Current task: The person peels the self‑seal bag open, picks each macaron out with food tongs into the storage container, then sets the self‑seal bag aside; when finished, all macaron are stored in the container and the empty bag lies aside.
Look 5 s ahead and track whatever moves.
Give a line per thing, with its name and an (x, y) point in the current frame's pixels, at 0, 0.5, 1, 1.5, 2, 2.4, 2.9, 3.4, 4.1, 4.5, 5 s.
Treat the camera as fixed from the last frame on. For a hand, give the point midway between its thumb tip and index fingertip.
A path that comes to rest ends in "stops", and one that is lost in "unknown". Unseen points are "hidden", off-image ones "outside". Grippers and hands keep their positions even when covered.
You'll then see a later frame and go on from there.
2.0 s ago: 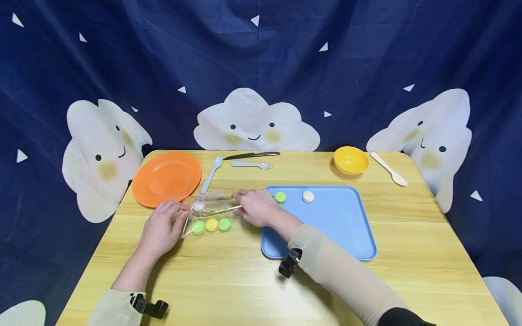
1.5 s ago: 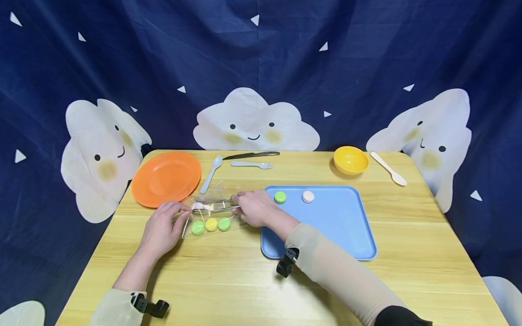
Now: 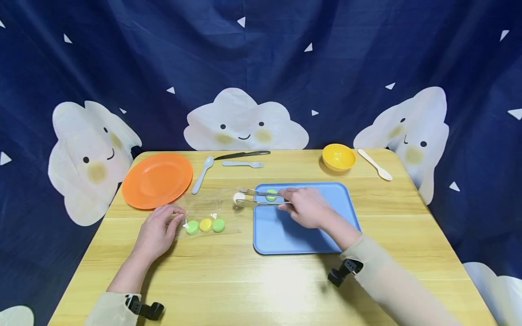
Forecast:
metal food tongs: (266, 198) (300, 193) (333, 195) (347, 199) (350, 202) (348, 197) (317, 200) (287, 207) (253, 210) (243, 216) (242, 219)
pale pink macaron: (239, 197) (271, 189) (302, 186) (317, 192) (321, 195) stops
right hand: (276, 202) (313, 200) (345, 200) (358, 207) (361, 210) (357, 203) (326, 205) (295, 211) (261, 212) (251, 216) (251, 221)

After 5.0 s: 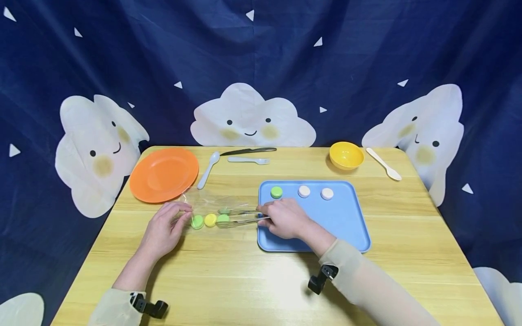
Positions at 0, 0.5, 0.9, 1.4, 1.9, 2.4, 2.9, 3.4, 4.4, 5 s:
metal food tongs: (247, 216) (259, 213) (286, 208) (307, 215) (305, 214) (275, 217) (251, 215) (237, 217) (251, 216) (289, 210)
green macaron: (223, 220) (234, 214) (260, 208) (278, 213) stops
yellow macaron: (210, 219) (210, 219) (210, 219) (210, 219) (210, 219) (210, 219) (210, 219) (211, 220) (224, 217) (261, 208)
right hand: (255, 218) (268, 215) (295, 212) (315, 221) (311, 218) (284, 221) (259, 219) (246, 220) (259, 219) (300, 217)

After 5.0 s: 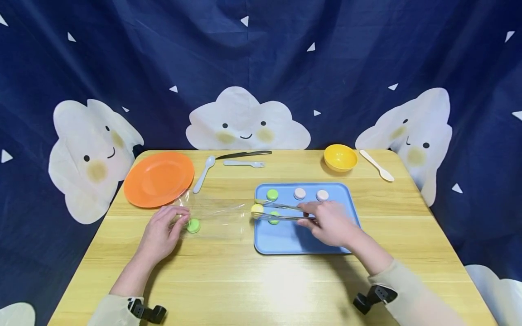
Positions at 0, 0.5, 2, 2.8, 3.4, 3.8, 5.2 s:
metal food tongs: (285, 212) (324, 212) (303, 220) (255, 214) (229, 218) (220, 221) (268, 213)
yellow macaron: (257, 210) (292, 205) (303, 216) stops
green macaron: (193, 225) (193, 225) (193, 225) (193, 225) (193, 225) (195, 224) (241, 213)
right hand: (296, 219) (333, 221) (311, 225) (263, 218) (238, 220) (232, 225) (277, 216)

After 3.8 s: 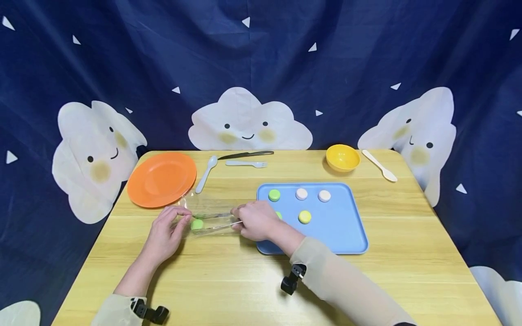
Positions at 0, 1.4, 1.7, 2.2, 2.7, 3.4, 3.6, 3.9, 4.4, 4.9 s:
metal food tongs: (222, 221) (270, 213) (292, 212) (329, 209) (353, 215) (358, 221) (360, 216) (373, 206) (391, 205) (388, 208)
green macaron: (197, 224) (243, 213) (262, 211) (298, 202) (323, 208) (327, 214) stops
left hand: (186, 218) (188, 218) (188, 219) (188, 219) (188, 219) (188, 218) (188, 219) (191, 217) (196, 220) (199, 223)
right hand: (233, 225) (279, 216) (300, 217) (339, 216) (364, 225) (368, 231) (371, 223) (383, 217) (398, 219) (397, 223)

